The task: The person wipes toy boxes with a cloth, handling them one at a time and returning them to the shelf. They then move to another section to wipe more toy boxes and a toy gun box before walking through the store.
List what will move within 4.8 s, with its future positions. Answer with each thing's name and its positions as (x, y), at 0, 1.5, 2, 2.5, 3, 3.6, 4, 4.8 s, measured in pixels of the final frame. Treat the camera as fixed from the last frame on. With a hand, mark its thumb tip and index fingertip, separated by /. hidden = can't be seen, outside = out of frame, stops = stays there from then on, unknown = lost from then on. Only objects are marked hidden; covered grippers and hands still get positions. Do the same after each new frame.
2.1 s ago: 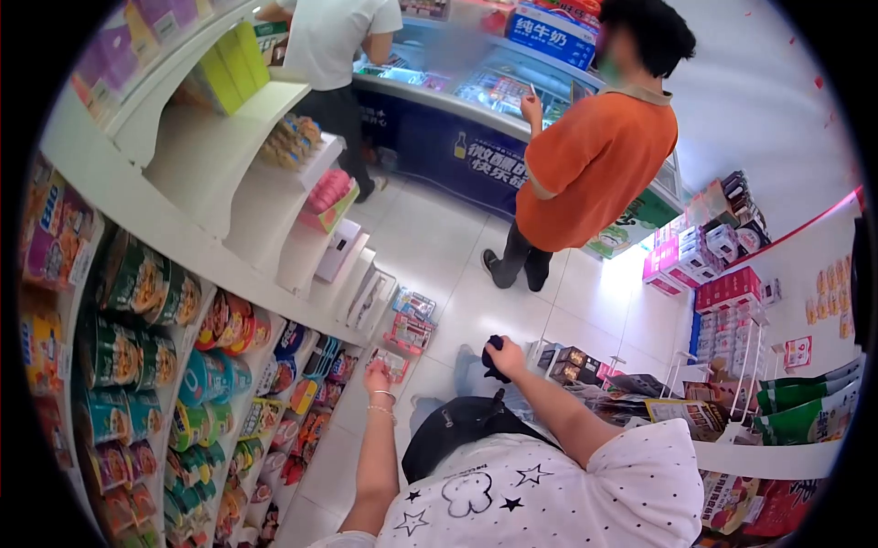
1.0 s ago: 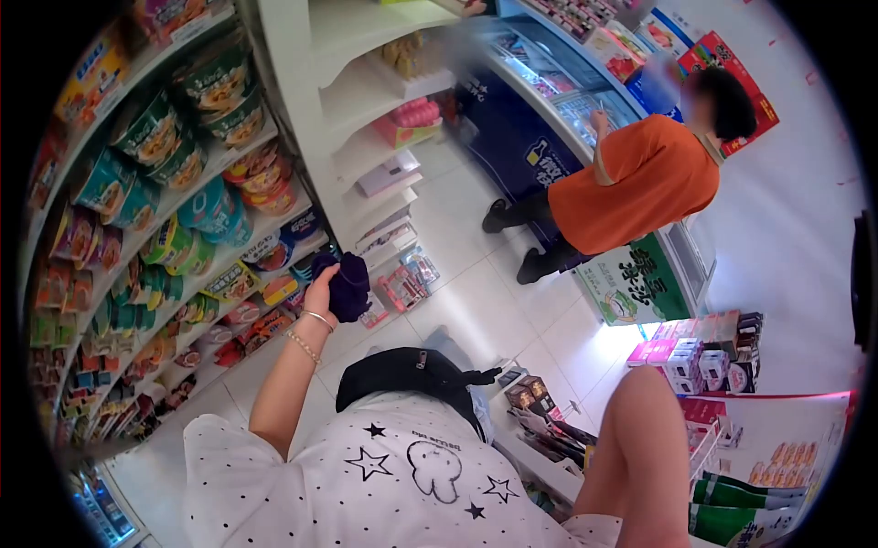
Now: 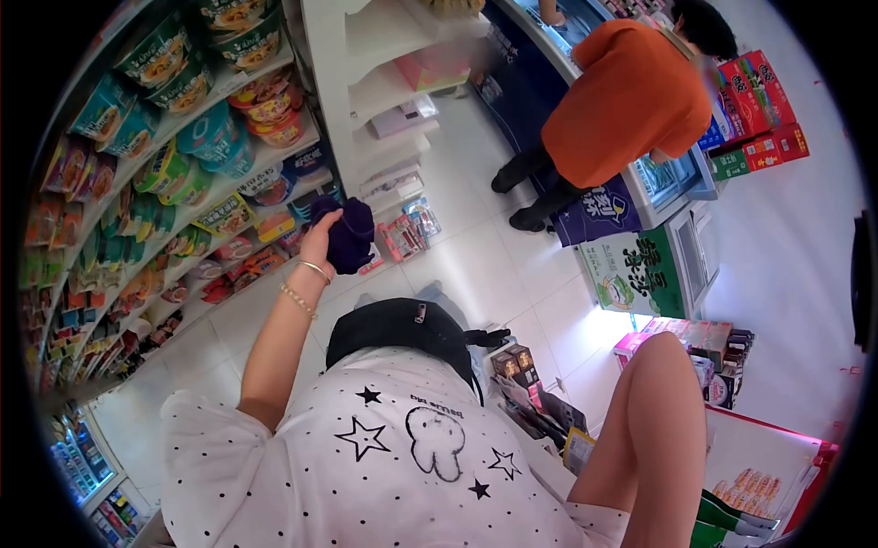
dark purple cloth: (347, 234) (374, 241) (351, 223) (406, 232) (440, 241) (435, 241) (453, 205) (449, 241)
left hand: (340, 209)/(347, 211) (372, 221)/(367, 228) (357, 212)/(349, 214) (406, 224)/(405, 227) (421, 209)/(417, 205) (430, 209)/(423, 203) (435, 209)/(435, 201) (419, 219)/(425, 211)

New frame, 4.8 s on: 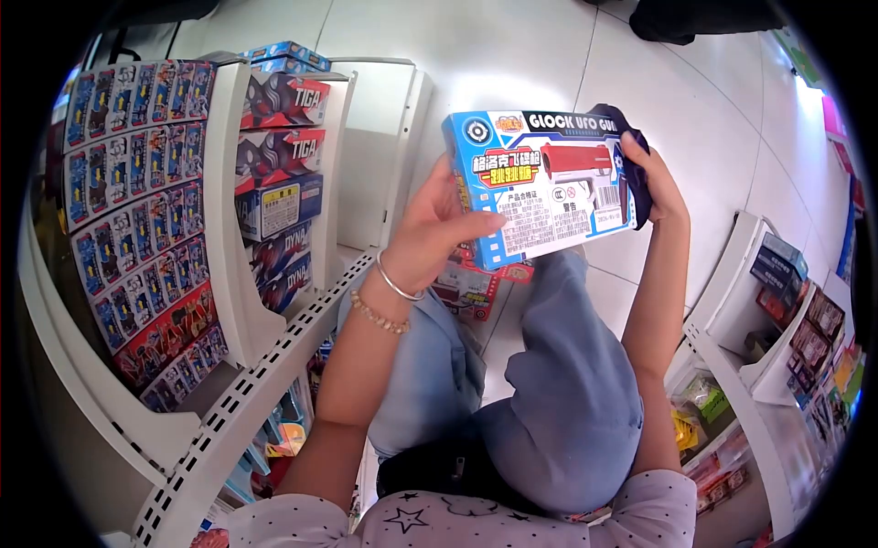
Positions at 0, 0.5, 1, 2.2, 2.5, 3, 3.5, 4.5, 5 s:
dark purple cloth: (631, 158) (626, 136) (625, 115) (480, 221) (594, 109) (631, 130) (592, 163) (575, 166) (571, 164)
blue Glock UFO toy gun box: (543, 184) (535, 170) (543, 153) (552, 137) (606, 195) (591, 200) (431, 125) (375, 64) (384, 55)
left hand: (503, 216)/(487, 147) (466, 172)/(480, 139) (472, 145)/(479, 126) (413, 172)/(475, 166) (514, 243)/(528, 176) (500, 205)/(521, 180) (415, 146)/(387, 134) (389, 43)/(336, 77) (400, 36)/(345, 65)
right hand: (619, 132)/(603, 140) (614, 133)/(597, 132) (598, 114)/(614, 115) (488, 232)/(472, 205) (578, 102)/(594, 94) (636, 113)/(606, 114) (617, 125)/(589, 128) (591, 128)/(569, 140) (588, 128)/(567, 141)

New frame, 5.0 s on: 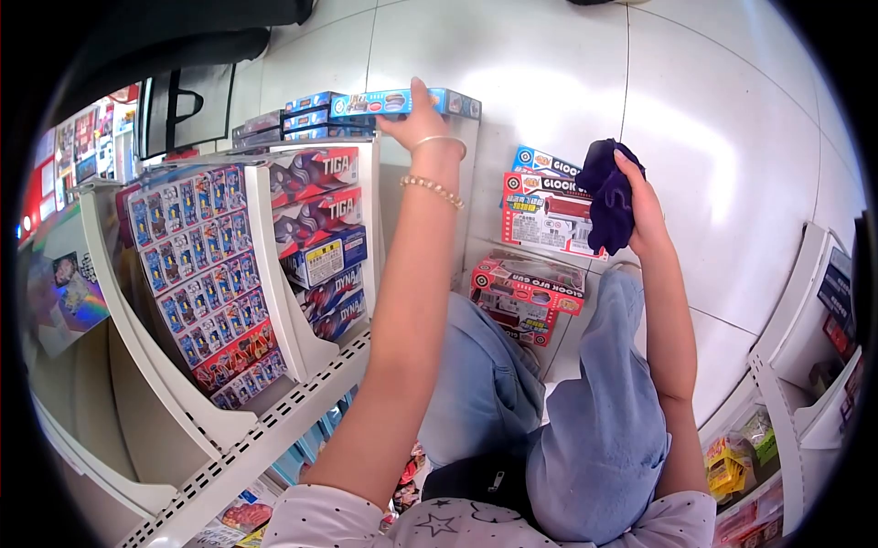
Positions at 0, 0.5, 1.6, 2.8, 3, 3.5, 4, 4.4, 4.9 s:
dark purple cloth: (608, 195) (603, 195) (474, 125) (531, 163) (498, 165) (489, 164) (519, 127) (488, 150) (472, 126)
blue Glock UFO toy gun box: (406, 105) (404, 107) (397, 112) (428, 140) (423, 134) (430, 155) (412, 149) (426, 153) (396, 110)
left hand: (419, 83)/(380, 113) (416, 79)/(386, 109) (392, 132)/(396, 140) (418, 169)/(404, 176) (407, 152)/(393, 160) (412, 173)/(401, 187) (422, 160)/(401, 197) (403, 161)/(398, 185) (395, 104)/(384, 123)
right hand: (620, 153)/(603, 169) (592, 167)/(596, 150) (454, 124)/(451, 97) (494, 151)/(505, 112) (476, 171)/(479, 100) (482, 178)/(463, 134) (470, 160)/(431, 117) (478, 166)/(462, 127) (454, 129)/(467, 98)

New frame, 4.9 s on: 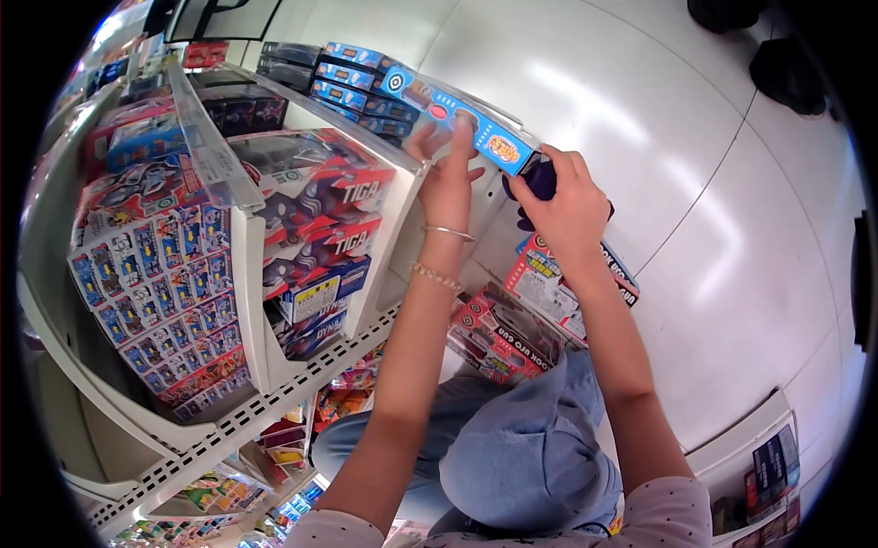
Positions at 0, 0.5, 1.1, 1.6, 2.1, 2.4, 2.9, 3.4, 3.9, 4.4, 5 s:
dark purple cloth: (538, 186) (516, 20) (438, 21) (433, 5) outside (416, 2) (429, 5) (531, 46) (612, 347) (538, 310) (644, 277)
blue Glock UFO toy gun box: (458, 121) (407, 101) (403, 102) (415, 102) (417, 107) (416, 107) (421, 109) (432, 112) (426, 186) stops
red Glock UFO toy gun box: (556, 289) (556, 289) (556, 289) (556, 289) (556, 289) (556, 289) (556, 289) (556, 289) (568, 291) (597, 302) (557, 296)
left hand: (463, 123)/(437, 127) (412, 150)/(411, 152) (392, 151)/(397, 154) (395, 140)/(398, 144) (395, 138)/(397, 141) (397, 139)/(398, 142) (401, 141)/(400, 144) (412, 152)/(405, 155) (540, 288)/(520, 276) (543, 332)/(542, 303) (518, 342)/(517, 304)
right hand: (517, 180)/(547, 150) (495, 19)/outside (389, 52)/(360, 55) (406, 53)/(374, 48) (388, 73)/(387, 42) (379, 80)/(385, 43) (380, 80)/(391, 45) (515, 23)/(531, 6) (598, 315)/(629, 314) (538, 311)/(545, 297) (633, 273)/(647, 264)

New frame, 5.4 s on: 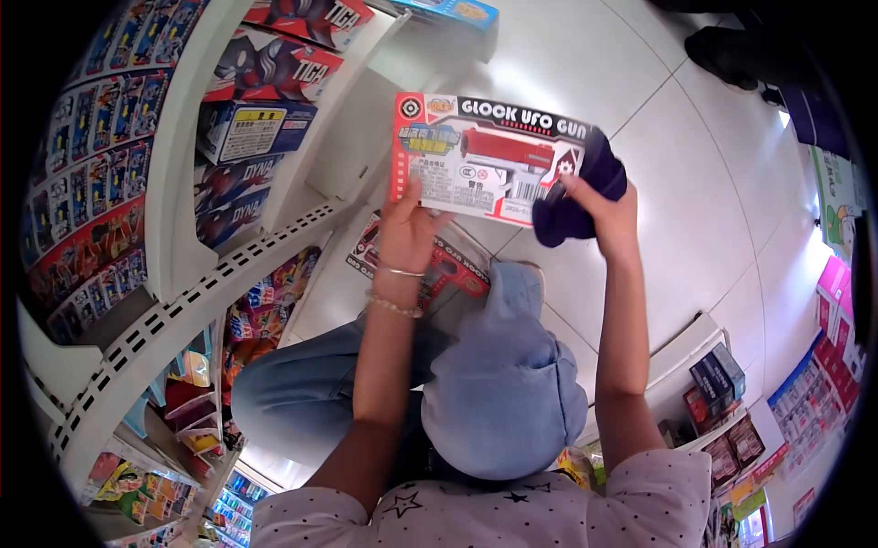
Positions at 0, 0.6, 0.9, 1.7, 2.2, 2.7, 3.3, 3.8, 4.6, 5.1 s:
dark purple cloth: (583, 192) (494, 222) (532, 75) (554, 121) (532, 233) (498, 87) (481, 76) (490, 58) (582, 187) (558, 124)
blue Glock UFO toy gun box: (446, 16) (446, 16) (446, 16) (446, 16) (446, 16) (446, 16) outside outside outside outside
red Glock UFO toy gun box: (491, 159) (506, 170) (517, 205) (486, 230) (417, 166) (406, 78) (393, 30) (396, 18) stops
blue Glock UFO toy gun box: (510, 127) (510, 127) (510, 127) (510, 127) (510, 127) (510, 127) (510, 127) (510, 127) (540, 141) (543, 133)
left hand: (407, 178)/(427, 161) (469, 160)/(518, 167) (467, 171)/(512, 159) (406, 167)/(468, 149) (317, 150)/(355, 116) (331, 36)/(352, 24) outside outside (497, 133)/(489, 144) (526, 180)/(525, 147)
right hand: (565, 180)/(573, 166) (472, 230)/(480, 200) (495, 59)/(504, 66) (532, 111)/(533, 116) (540, 194)/(524, 210) (492, 85)/(508, 34) (476, 85)/(488, 57) (485, 67)/(499, 42) (579, 155)/(594, 150) (537, 139)/(543, 127)

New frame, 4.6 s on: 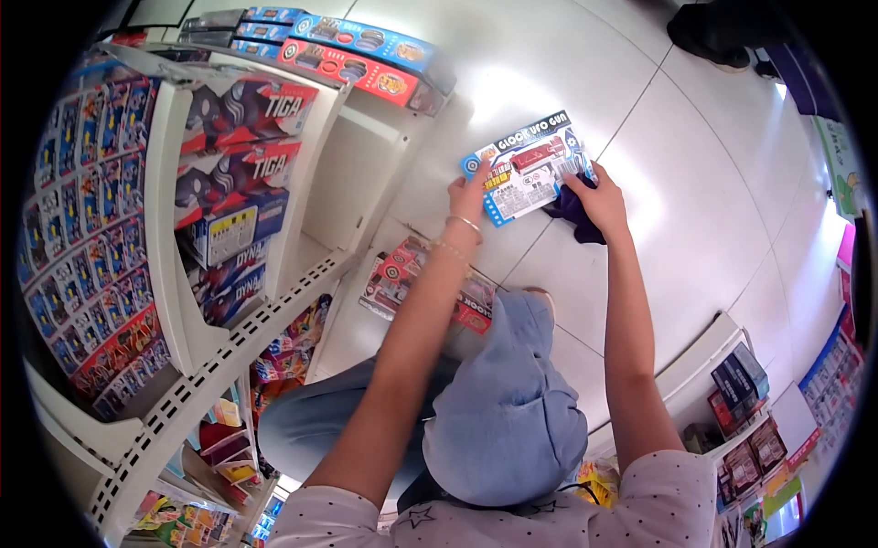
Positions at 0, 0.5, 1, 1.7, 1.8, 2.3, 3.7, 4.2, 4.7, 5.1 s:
dark purple cloth: (576, 210) (525, 167) (547, 135) (595, 154) (581, 150) (616, 172) hidden (483, 225) (440, 173) (467, 235)
blue Glock UFO toy gun box: (528, 167) (515, 172) (516, 223) (512, 207) (503, 201) (519, 207) (544, 234) (401, 200) (373, 147) (374, 117)
left hand: (483, 165)/(479, 176) (502, 227)/(500, 190) (488, 256)/(495, 216) (434, 226)/(470, 209) (434, 226)/(460, 214) (448, 238)/(481, 223) (467, 211)/(454, 181) (325, 175)/(323, 159) (305, 123)/(325, 112) (306, 88)/(324, 78)
right hand: (568, 177)/(585, 167) (505, 187)/(509, 173) (515, 161)/(522, 147) (585, 119)/(586, 108) (562, 116)/(577, 110) (614, 144)/(614, 128) (558, 244)/(561, 213) (455, 254)/(467, 221) (416, 185)/(445, 166) (457, 240)/(467, 234)

